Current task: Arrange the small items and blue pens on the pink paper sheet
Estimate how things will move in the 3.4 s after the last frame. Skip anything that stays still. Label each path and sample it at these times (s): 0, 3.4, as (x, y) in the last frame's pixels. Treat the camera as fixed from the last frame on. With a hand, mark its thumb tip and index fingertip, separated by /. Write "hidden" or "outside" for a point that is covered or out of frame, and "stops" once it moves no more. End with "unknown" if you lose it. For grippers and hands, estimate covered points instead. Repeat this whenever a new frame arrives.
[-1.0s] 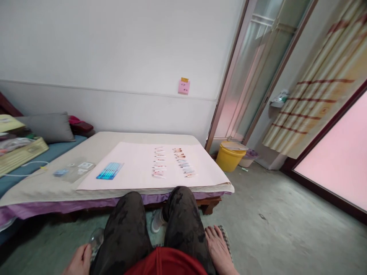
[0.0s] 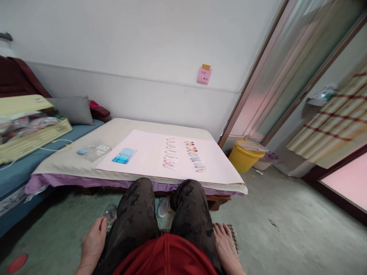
left hand: (106, 222)/(106, 221) (178, 187)/(178, 189)
right hand: (215, 234)/(209, 228) (211, 193)/(209, 193)

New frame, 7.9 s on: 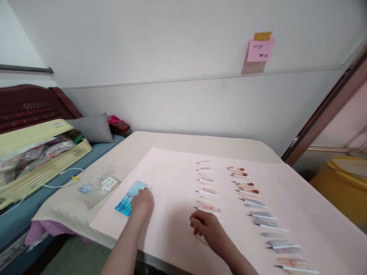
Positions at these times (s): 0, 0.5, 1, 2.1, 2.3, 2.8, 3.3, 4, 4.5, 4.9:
blue pen: (149, 190) (179, 199) (190, 203) (193, 206) (191, 206) (185, 201) (193, 204) (188, 200) (194, 206) (194, 209)
left hand: (150, 192)/(149, 193) (176, 191)/(176, 194) (187, 192)/(190, 192) (191, 197)/(192, 197) (188, 194)/(188, 197) (177, 191)/(177, 193) (190, 197)/(191, 200) (187, 197)/(188, 197) (193, 201)/(194, 202) (194, 205)/(193, 206)
right hand: (194, 218)/(192, 224) (194, 212)/(191, 215) (195, 207)/(191, 216) (195, 210)/(198, 221) (195, 213)/(199, 223) (198, 216)/(198, 214) (203, 211)/(202, 210) (210, 209)/(209, 206) (205, 213)/(201, 211) (207, 208)/(202, 206)

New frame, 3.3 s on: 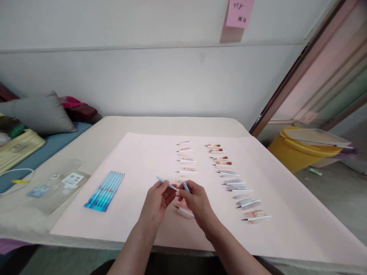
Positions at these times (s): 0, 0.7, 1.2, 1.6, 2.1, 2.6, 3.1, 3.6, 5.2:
blue pen: (171, 186) (165, 184) (172, 189) (172, 192) (180, 198) (178, 196) (179, 198) (174, 191) hidden
left hand: (168, 181)/(169, 183) (165, 181)/(166, 181) (171, 184)/(172, 184) (172, 187)/(172, 188) (181, 193)/(182, 193) (182, 193)/(183, 190) (182, 193)/(182, 191) (174, 186)/(173, 187) (146, 168)/(145, 167)
right hand: (181, 192)/(180, 191) (188, 189)/(187, 186) (183, 193)/(179, 193) (186, 188)/(181, 186) (187, 181)/(183, 187) (181, 187)/(179, 186) (181, 187)/(180, 200) (184, 183)/(180, 189) unknown

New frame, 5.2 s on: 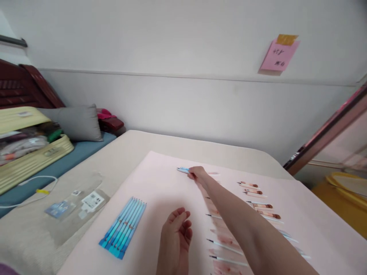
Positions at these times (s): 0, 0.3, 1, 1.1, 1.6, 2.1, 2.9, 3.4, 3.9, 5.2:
blue pen: (134, 230) (134, 230) (134, 230) (134, 230) (134, 230) (134, 230) (134, 230) hidden hidden (197, 242)
left hand: (186, 213)/(182, 210) (186, 212)/(184, 209) (182, 216)/(178, 212) (180, 216)/(177, 212) (173, 217)/(172, 212) stops

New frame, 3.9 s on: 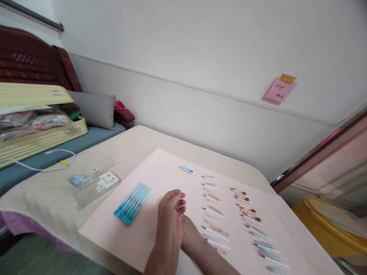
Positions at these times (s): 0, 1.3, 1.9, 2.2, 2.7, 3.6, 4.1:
blue pen: hidden (199, 219) (204, 219) (203, 221) (209, 225) (204, 224) (205, 222)
left hand: (181, 193)/(180, 192) (204, 210)/(204, 207) (204, 208)/(204, 205) (205, 209)/(203, 209) (212, 211)/(211, 208) (211, 214)/(209, 210) (211, 213)/(207, 207)
right hand: (176, 220)/(167, 219) (218, 221)/(211, 233) (216, 227)/(214, 238) (213, 229)/(212, 240) (219, 226)/(216, 237) (211, 227)/(211, 240) (211, 228)/(210, 239)

